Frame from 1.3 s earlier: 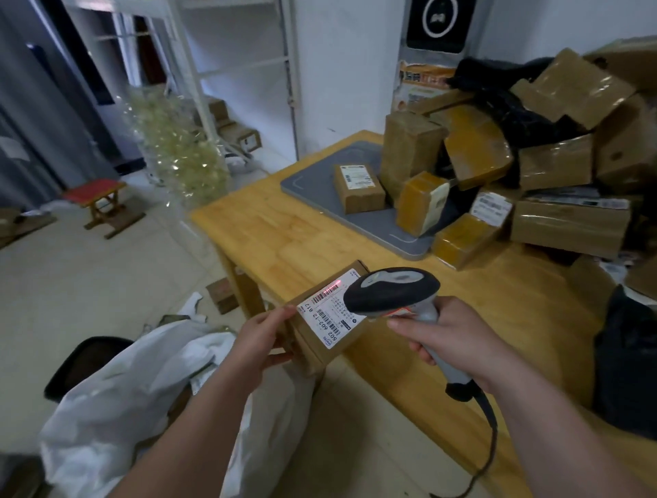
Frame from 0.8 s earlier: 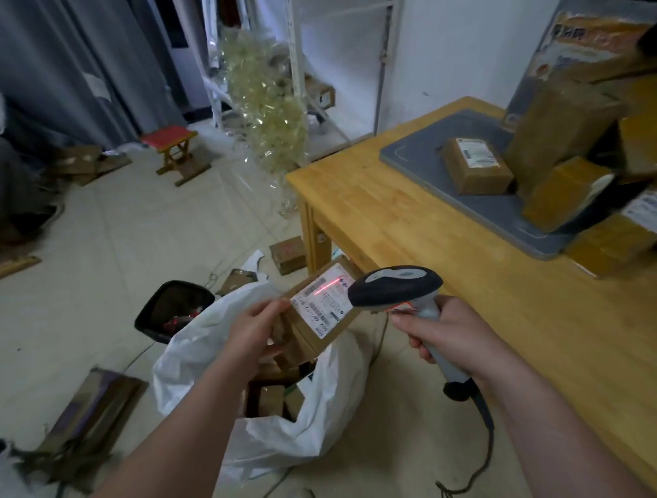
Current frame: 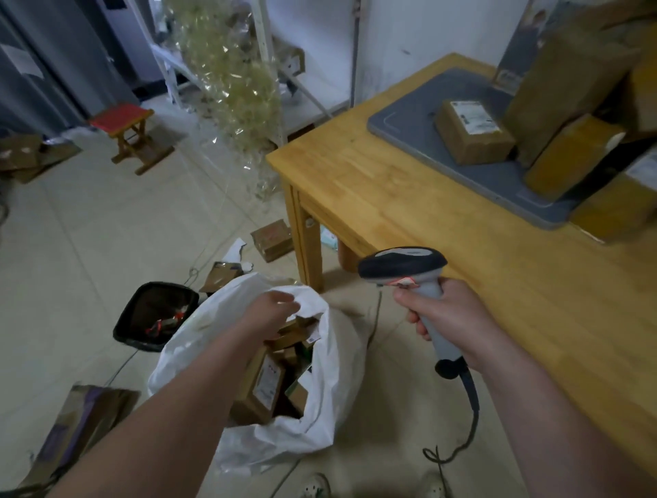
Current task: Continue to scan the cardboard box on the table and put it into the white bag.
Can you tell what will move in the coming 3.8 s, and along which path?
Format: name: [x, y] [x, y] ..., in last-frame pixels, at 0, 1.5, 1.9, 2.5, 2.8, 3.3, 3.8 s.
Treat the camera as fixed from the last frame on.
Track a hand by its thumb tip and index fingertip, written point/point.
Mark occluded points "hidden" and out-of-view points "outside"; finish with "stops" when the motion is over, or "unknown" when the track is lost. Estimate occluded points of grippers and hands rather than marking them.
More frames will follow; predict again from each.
gray barcode scanner: [419, 282] outside outside outside outside outside outside
large black mailer labeled 102: hidden outside outside outside outside [609, 167] [609, 167]
left hand: [299, 303]/[298, 300] outside outside outside outside outside outside
right hand: [393, 293]/[400, 302] outside outside outside outside outside outside

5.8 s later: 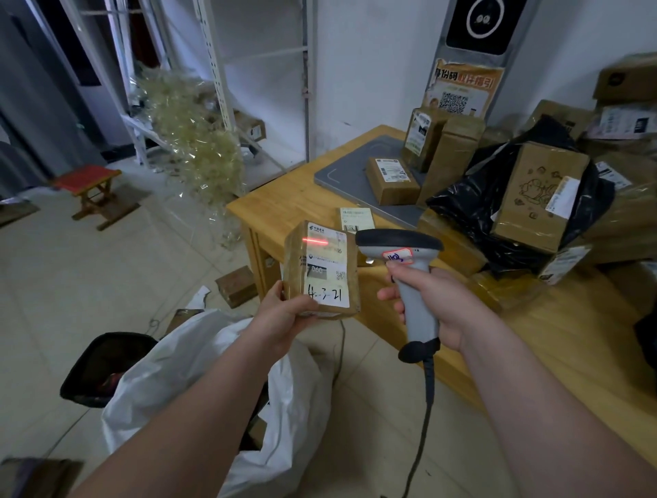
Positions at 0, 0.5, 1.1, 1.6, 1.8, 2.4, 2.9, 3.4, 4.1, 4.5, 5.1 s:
gray barcode scanner: [409, 265] [375, 266] [295, 335] [313, 303] [343, 270] [404, 225] [419, 242] [444, 248] [409, 254] [337, 287] [282, 354]
taped cardboard box with handwritten label: [322, 269] [298, 276] [203, 385] [243, 370] [243, 370] [243, 370] [243, 370] [243, 370] [243, 370] hidden hidden
small yellow-taped box with pale label: [357, 220] [357, 220] [357, 220] [357, 220] [357, 220] [362, 231] [365, 246] [365, 258] [330, 269] [254, 314] [223, 385]
left hand: [318, 306]/[308, 282] [296, 314]/[283, 290] [207, 391]/[178, 387] [237, 350]/[238, 348] [279, 303]/[277, 299] [357, 237]/[348, 241] [362, 264]/[345, 263] [368, 286]/[352, 274] [335, 300]/[320, 286] [258, 335]/[248, 333] [222, 401]/[204, 404]
right hand: [382, 264]/[383, 279] [350, 266]/[354, 282] [276, 348]/[279, 351] [294, 312]/[297, 317] [325, 278]/[327, 281] [390, 223]/[391, 230] [402, 243]/[402, 245] [424, 245]/[421, 250] [387, 255]/[387, 268] [318, 289]/[318, 297] [267, 358]/[270, 363]

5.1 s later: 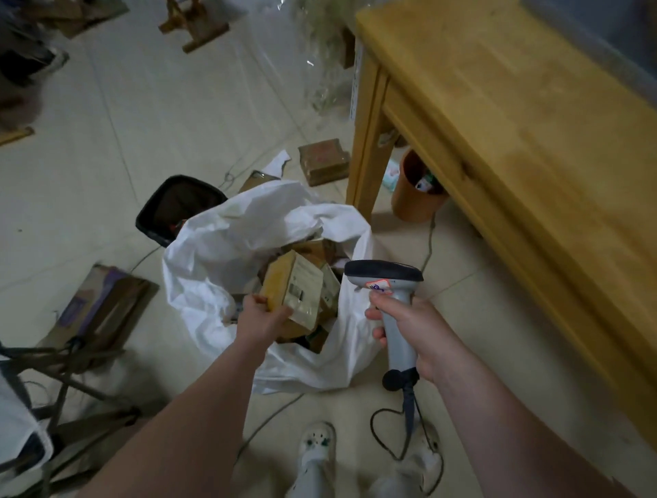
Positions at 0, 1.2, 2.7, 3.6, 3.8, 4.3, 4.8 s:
gray barcode scanner: [390, 292] outside hidden hidden hidden hidden outside
small yellow-taped box with pale label: [294, 293] hidden hidden hidden hidden hidden [306, 320]
flat cardboard box with Happy print: outside outside outside outside outside outside [434, 150]
left hand: [289, 310]/[267, 303] outside unknown
right hand: [367, 292]/[367, 296] outside unknown

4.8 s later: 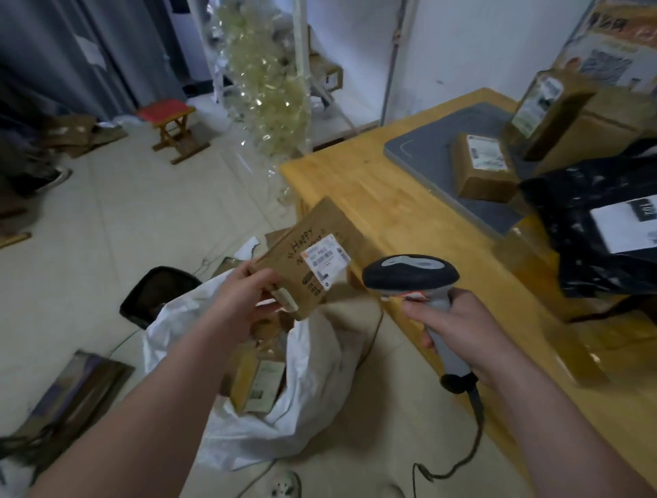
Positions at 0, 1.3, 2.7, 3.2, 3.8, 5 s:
gray barcode scanner: [425, 292] [340, 290] outside outside outside outside
large black mailer labeled 102: [611, 226] hidden [612, 211] [626, 194] [555, 197] [479, 189]
left hand: [281, 275]/[279, 268] [269, 298]/[272, 290] [650, 265]/[635, 247] outside/[621, 157] outside [550, 181]/[534, 175]
right hand: [400, 306]/[409, 315] [319, 293]/[326, 299] outside outside outside outside

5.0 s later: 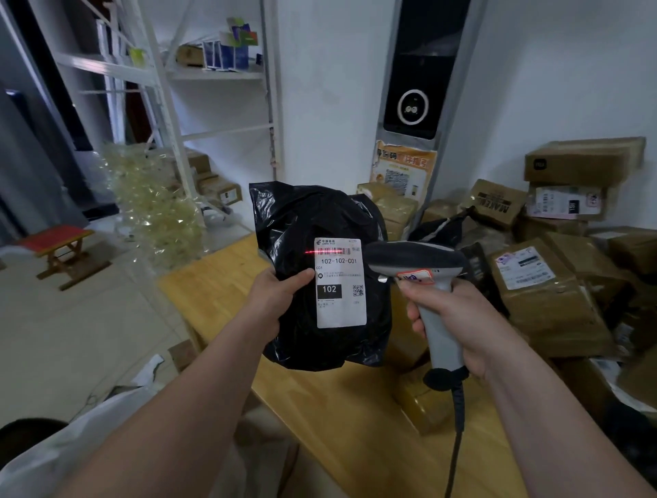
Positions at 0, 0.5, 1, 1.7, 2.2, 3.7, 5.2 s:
gray barcode scanner: [427, 279] [207, 331] [131, 397] [268, 362] outside outside [495, 435]
large black mailer labeled 102: [324, 275] [114, 365] [91, 477] hidden hidden hidden [120, 474]
small black mailer labeled 15H: outside outside outside outside outside outside [389, 431]
left hand: [315, 272]/[310, 268] [75, 375]/[75, 361] [46, 486]/[55, 467] [201, 362]/[207, 358] [505, 423]/[509, 421] [585, 432]/[601, 425] [363, 417]/[365, 406]
right hand: [396, 283]/[398, 290] [181, 343]/[187, 350] [107, 407]/[112, 416] [244, 365]/[248, 376] [617, 463]/[618, 464] outside [461, 439]/[463, 453]

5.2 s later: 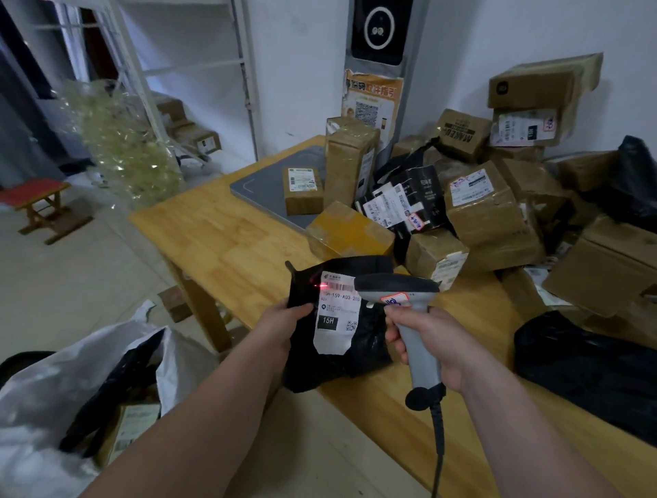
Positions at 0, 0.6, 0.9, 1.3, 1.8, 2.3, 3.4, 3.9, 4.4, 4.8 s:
gray barcode scanner: [408, 304] [201, 290] [149, 307] [154, 333] [154, 354] [121, 306] [145, 307] [139, 368] [151, 360] [166, 292]
small black mailer labeled 15H: [334, 320] [100, 317] [22, 343] outside outside outside outside outside outside hidden
large white woven bag: [103, 411] [103, 411] [103, 411] [94, 402] [98, 407] [35, 379] [81, 384] [120, 381] [120, 395] [120, 395]
left hand: [311, 309]/[315, 303] [83, 317]/[94, 308] [23, 341]/[34, 331] [43, 409]/[46, 402] [21, 442]/[13, 424] outside outside [56, 460]/[81, 427] [58, 464]/[81, 445] [100, 338]/[116, 329]
right hand: [380, 309]/[382, 320] [177, 305]/[182, 309] [127, 323]/[134, 327] [138, 343]/[145, 344] [143, 366]/[148, 362] [101, 320]/[120, 315] [126, 317]/[140, 318] [122, 376]/[134, 377] [135, 369]/[147, 369] [146, 297]/[160, 301]

